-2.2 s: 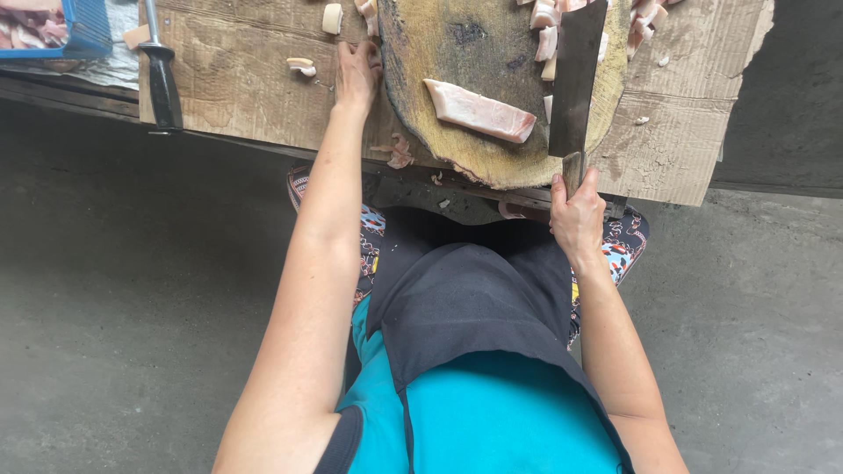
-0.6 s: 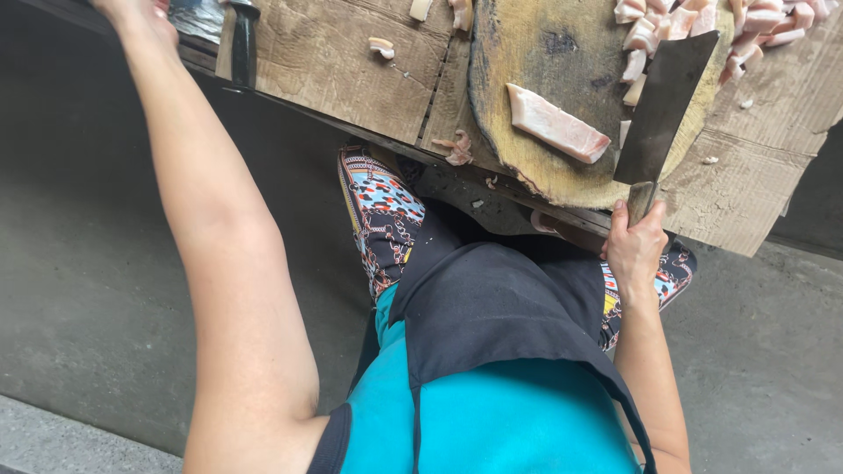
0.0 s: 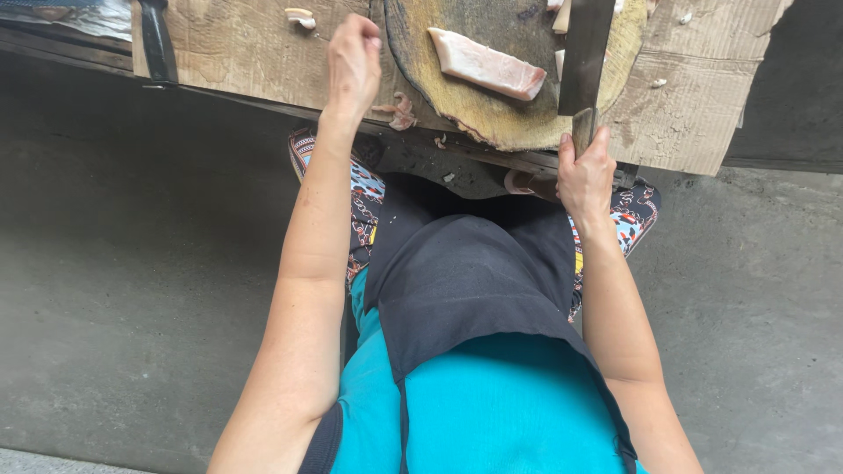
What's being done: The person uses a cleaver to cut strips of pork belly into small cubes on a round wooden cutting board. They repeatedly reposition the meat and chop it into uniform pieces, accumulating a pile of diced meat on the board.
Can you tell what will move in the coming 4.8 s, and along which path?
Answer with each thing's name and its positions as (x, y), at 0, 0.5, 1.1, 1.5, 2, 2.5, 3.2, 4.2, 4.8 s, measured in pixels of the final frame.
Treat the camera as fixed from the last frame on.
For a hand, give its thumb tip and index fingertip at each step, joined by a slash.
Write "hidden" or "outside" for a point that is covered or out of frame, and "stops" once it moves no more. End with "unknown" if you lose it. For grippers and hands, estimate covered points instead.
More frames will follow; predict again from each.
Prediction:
steel cleaver: (585, 59) (581, 60) (583, 60) (564, 70) (625, 57) (549, 63) (614, 39) (524, 65) (511, 67)
pork belly strip: (486, 66) (486, 66) (509, 63) (504, 93) (501, 94) (495, 94) (492, 89) (484, 98) (496, 91)
left hand: (374, 40)/(374, 30) (296, 35)/(297, 12) (459, 42)/(438, 23) (439, 97)/(432, 88) (445, 92)/(436, 70) (446, 94)/(438, 76) (454, 92)/(444, 75) (461, 91)/(451, 79) (475, 86)/(466, 74)
right hand: (566, 135)/(584, 140) (561, 146)/(584, 141) (564, 142)/(584, 138) (557, 152)/(572, 150) (600, 138)/(611, 137) (554, 145)/(564, 152) (589, 123)/(598, 127) (538, 140)/(551, 144) (523, 145)/(544, 136)

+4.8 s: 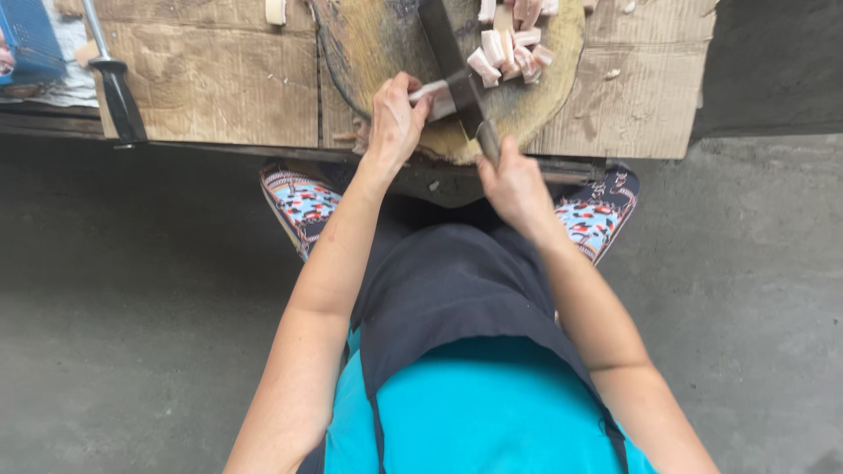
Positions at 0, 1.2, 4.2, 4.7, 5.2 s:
steel cleaver: (453, 71) (458, 63) outside (541, 6) (535, 14)
left hand: (428, 94)/(417, 84) (439, 118)/(430, 121) unknown
right hand: (479, 145)/(498, 133) (473, 148)/(494, 140) (538, 95)/(558, 88) (539, 100)/(558, 94) (535, 70)/(551, 75)

